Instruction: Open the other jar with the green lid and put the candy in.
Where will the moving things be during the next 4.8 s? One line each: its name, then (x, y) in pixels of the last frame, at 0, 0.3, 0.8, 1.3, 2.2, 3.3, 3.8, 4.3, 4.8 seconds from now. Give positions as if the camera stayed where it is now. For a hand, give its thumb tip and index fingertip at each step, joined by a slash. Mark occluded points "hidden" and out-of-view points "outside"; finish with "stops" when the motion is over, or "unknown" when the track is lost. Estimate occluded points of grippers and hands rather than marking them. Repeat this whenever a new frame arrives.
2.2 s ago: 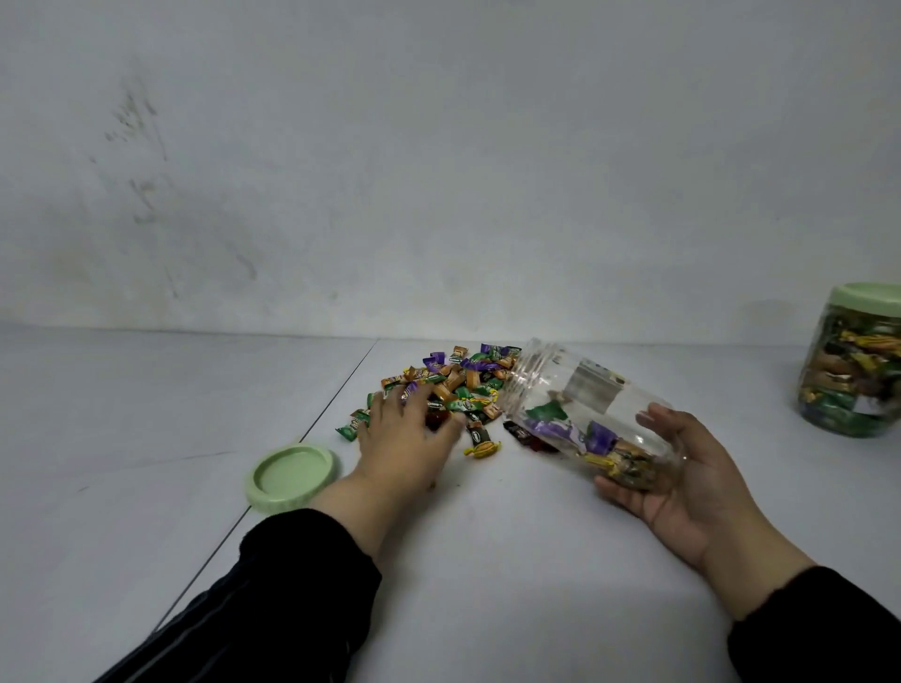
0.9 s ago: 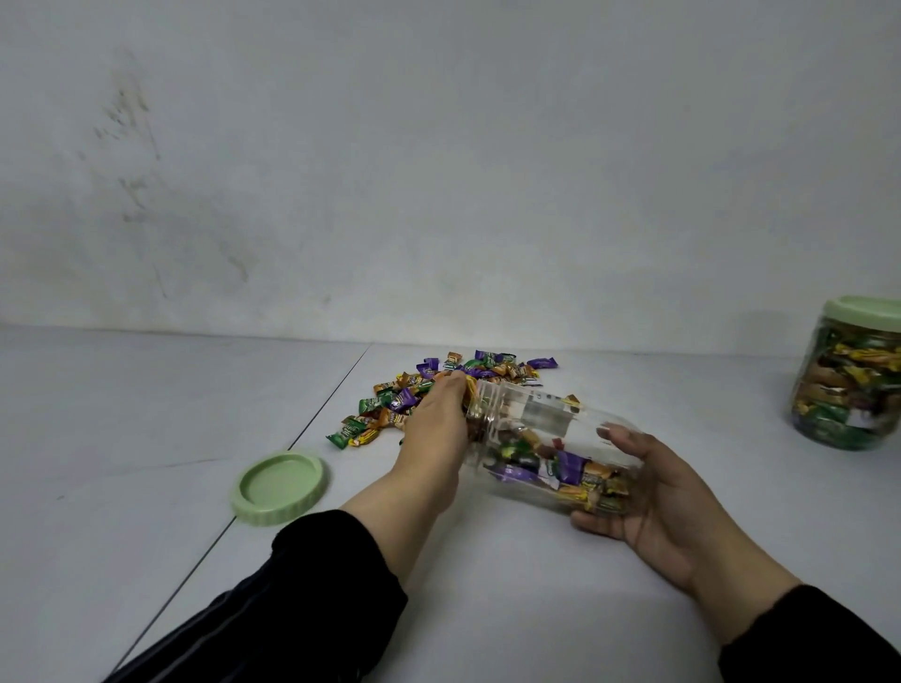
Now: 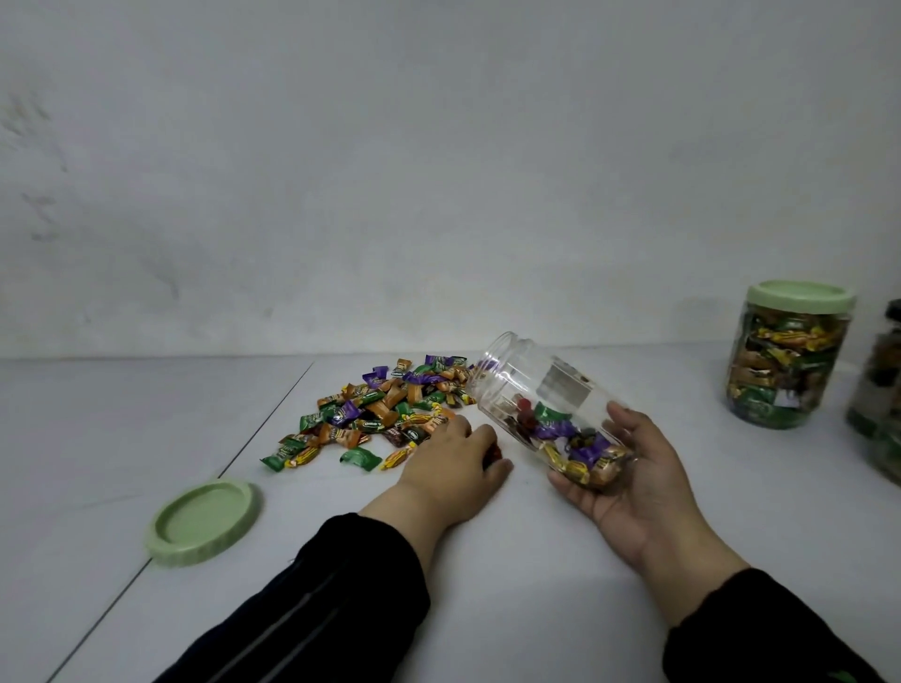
clear plastic jar: (550, 413) (537, 423) (512, 440) (545, 416) (523, 430) (538, 416) (537, 417) (523, 428) (521, 427)
bunch of colorful wrapped candies: (383, 408) (378, 409) (365, 406) (362, 406) (373, 403) (374, 406) (373, 407) (371, 404) (346, 408)
left hand: (507, 456)/(486, 440) (461, 421)/(439, 439) (416, 356)/(432, 380) (433, 392)/(440, 398) (395, 364)/(398, 388) (493, 458)/(472, 438) (478, 462)/(466, 443) (403, 390)/(401, 405) (433, 374)/(455, 377)
right hand: (599, 402)/(589, 418) (579, 412)/(572, 415) (562, 429)/(545, 424) (591, 411)/(577, 414) (569, 425)/(555, 419) (588, 412)/(570, 415) (586, 411)/(572, 413) (573, 420)/(560, 421) (570, 423)/(552, 414)

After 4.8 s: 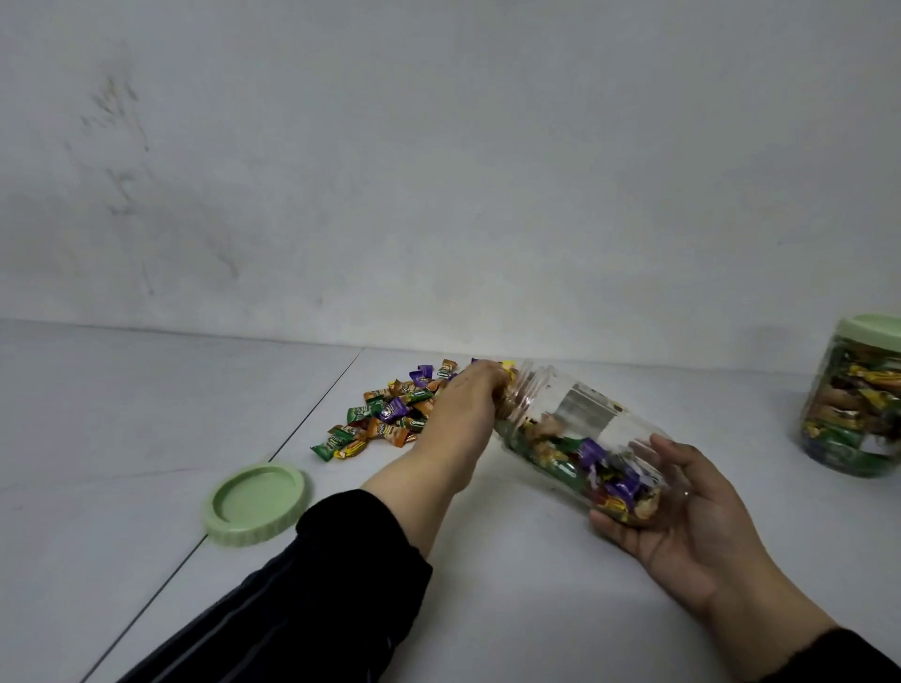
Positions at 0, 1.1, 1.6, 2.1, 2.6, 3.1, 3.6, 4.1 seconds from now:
clear plastic jar: (590, 445) (581, 447) (587, 445) (586, 445) (563, 454) (589, 445) (610, 433) (602, 438)
bunch of colorful wrapped candies: (405, 406) (454, 399) (459, 410) (445, 399) (457, 393) (445, 392) stops
left hand: (496, 379)/(517, 385) (449, 362)/(447, 393) (451, 331)/(496, 387) (488, 438)/(461, 440) (433, 345)/(462, 378) (513, 371)/(527, 377) (527, 496)/(505, 440) (486, 415)/(473, 429)
right hand: (651, 447)/(621, 434) (638, 444)/(619, 438) (644, 443)/(625, 439) (641, 442)/(627, 442) (627, 447)/(605, 435) (647, 442)/(627, 440) (669, 433)/(644, 434) (657, 438)/(634, 437)

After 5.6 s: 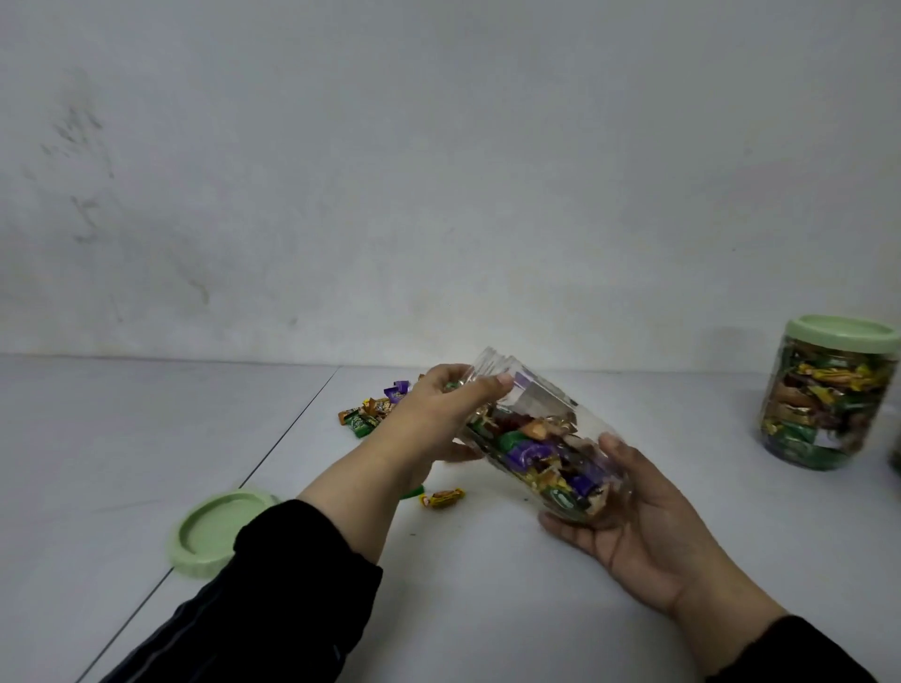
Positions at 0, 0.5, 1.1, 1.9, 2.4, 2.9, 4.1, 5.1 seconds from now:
clear plastic jar: (542, 437) (550, 449) (577, 426) (537, 447) (546, 431) (534, 436) (560, 424) (538, 443)
bunch of colorful wrapped candies: (391, 406) (391, 406) (430, 409) (398, 412) (425, 406) (418, 406) (428, 406) (395, 406)
left hand: (517, 384)/(487, 374) (497, 366)/(496, 367) (486, 460)/(471, 450) (470, 342)/(484, 378) (422, 435)/(397, 405) (439, 441)/(422, 431) (456, 460)/(432, 425) (489, 324)/(507, 361)
right hand: (592, 443)/(559, 446) (527, 518)/(571, 418) (559, 493)/(621, 403) (538, 515)/(572, 407) (541, 501)/(590, 403) (537, 506)/(579, 404) (547, 491)/(606, 399) (533, 513)/(571, 407)

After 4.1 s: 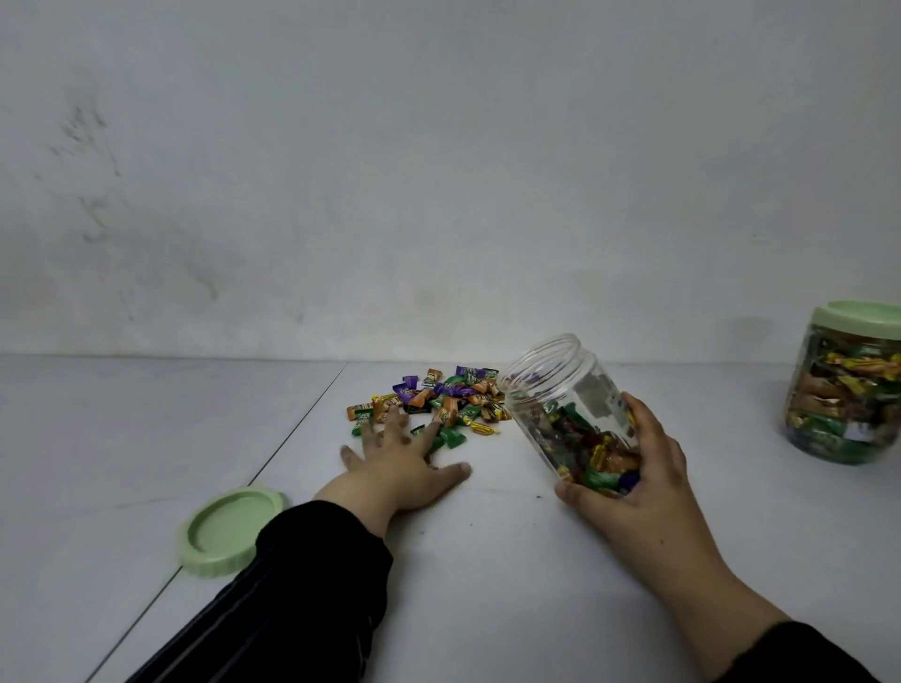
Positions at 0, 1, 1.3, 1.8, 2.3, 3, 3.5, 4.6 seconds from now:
clear plastic jar: (573, 418) (551, 438) (565, 423) (578, 416) (572, 419) (522, 439) (560, 425) (565, 413)
bunch of colorful wrapped candies: (436, 401) (401, 402) (401, 400) (453, 400) (457, 398) (439, 382) (424, 390) (447, 394)
left hand: (466, 456)/(442, 420) (498, 316)/(517, 353) (486, 315)/(543, 363) (431, 413)/(399, 387) (451, 425)/(431, 431) (383, 304)/(432, 342) (529, 340)/(541, 388) (484, 404)/(469, 415)
right hand: (560, 487)/(621, 392) (547, 510)/(585, 401) (556, 494)/(610, 393) (554, 481)/(621, 393) (549, 485)/(611, 394) (528, 514)/(567, 404) (542, 497)/(597, 394) (552, 485)/(612, 390)

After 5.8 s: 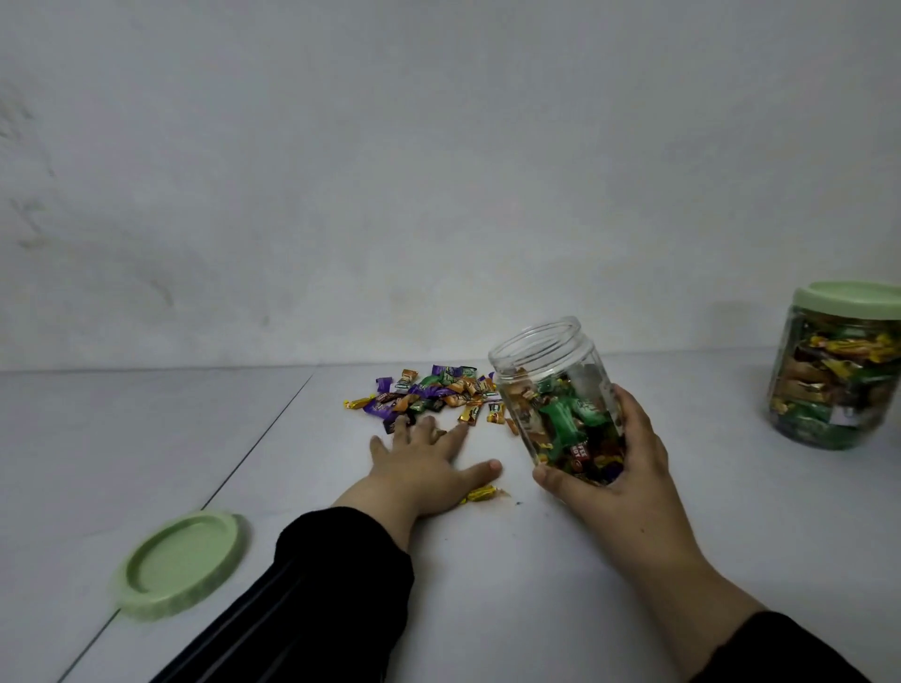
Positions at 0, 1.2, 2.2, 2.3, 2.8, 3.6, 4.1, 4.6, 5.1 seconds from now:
clear plastic jar: (560, 406) (532, 416) (611, 395) (606, 394) (588, 396) (557, 404) (513, 430) (557, 402) (561, 400)
bunch of colorful wrapped candies: (429, 396) (419, 391) (441, 393) (441, 393) (436, 394) (424, 391) (404, 393) (435, 387) (441, 388)
left hand: (496, 455)/(465, 421) (414, 369)/(412, 402) (549, 438)/(525, 400) (542, 429)/(522, 410) (506, 450)/(492, 421) (476, 442)/(455, 444) (406, 316)/(418, 347) (409, 364)/(431, 380) (433, 407)/(414, 388)
right hand: (539, 474)/(609, 380) (526, 492)/(580, 384) (572, 447)/(653, 381) (570, 448)/(647, 380) (560, 458)/(633, 378) (542, 476)/(603, 379) (521, 506)/(546, 391) (537, 467)/(598, 379) (535, 454)/(596, 377)

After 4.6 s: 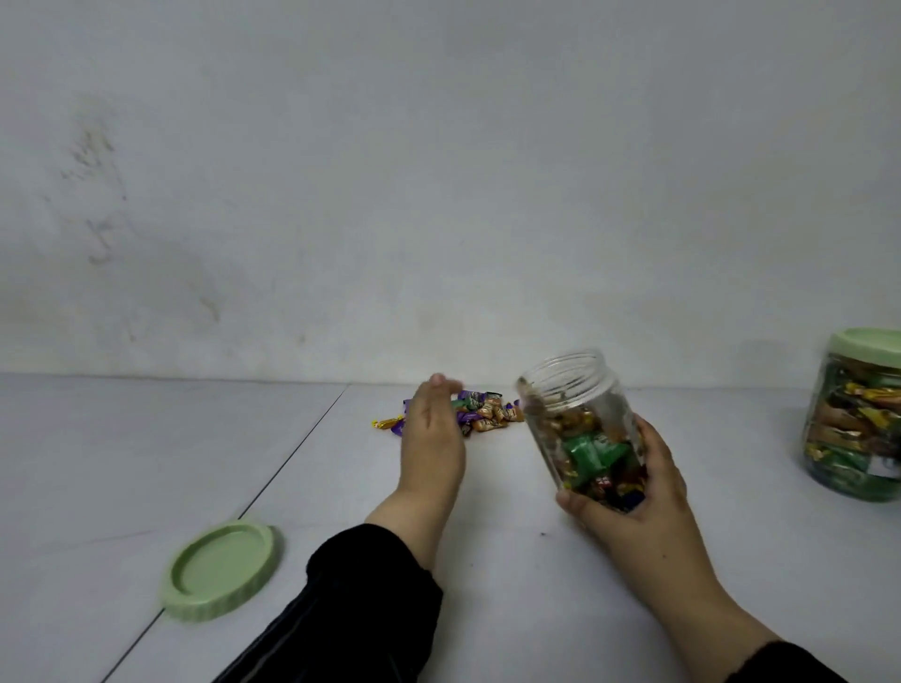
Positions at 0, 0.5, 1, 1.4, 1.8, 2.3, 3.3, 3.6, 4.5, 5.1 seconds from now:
clear plastic jar: (584, 434) (589, 433) (583, 435) (547, 439) (551, 435) (572, 432) (542, 443) (559, 428) (576, 428) (539, 432)
bunch of colorful wrapped candies: (465, 413) (466, 412) (473, 416) (480, 382) (477, 416) (477, 416) (495, 345) (489, 408) (489, 408) (504, 363)
left hand: (441, 389)/(461, 405) (459, 431)/(440, 410) (471, 433)/(465, 437) (480, 334)/(492, 352) (446, 315)/(485, 329) (508, 453)/(488, 416) (521, 318)/(509, 339) (463, 316)/(520, 347) (510, 446)/(485, 440) (494, 310)/(499, 335)
right hand: (563, 497)/(626, 414) (561, 484)/(624, 411) (553, 490)/(610, 411) (534, 509)/(587, 412) (537, 504)/(591, 411) (546, 488)/(601, 413) (527, 508)/(580, 408) (543, 491)/(599, 406) (548, 481)/(605, 406) (531, 504)/(582, 405)

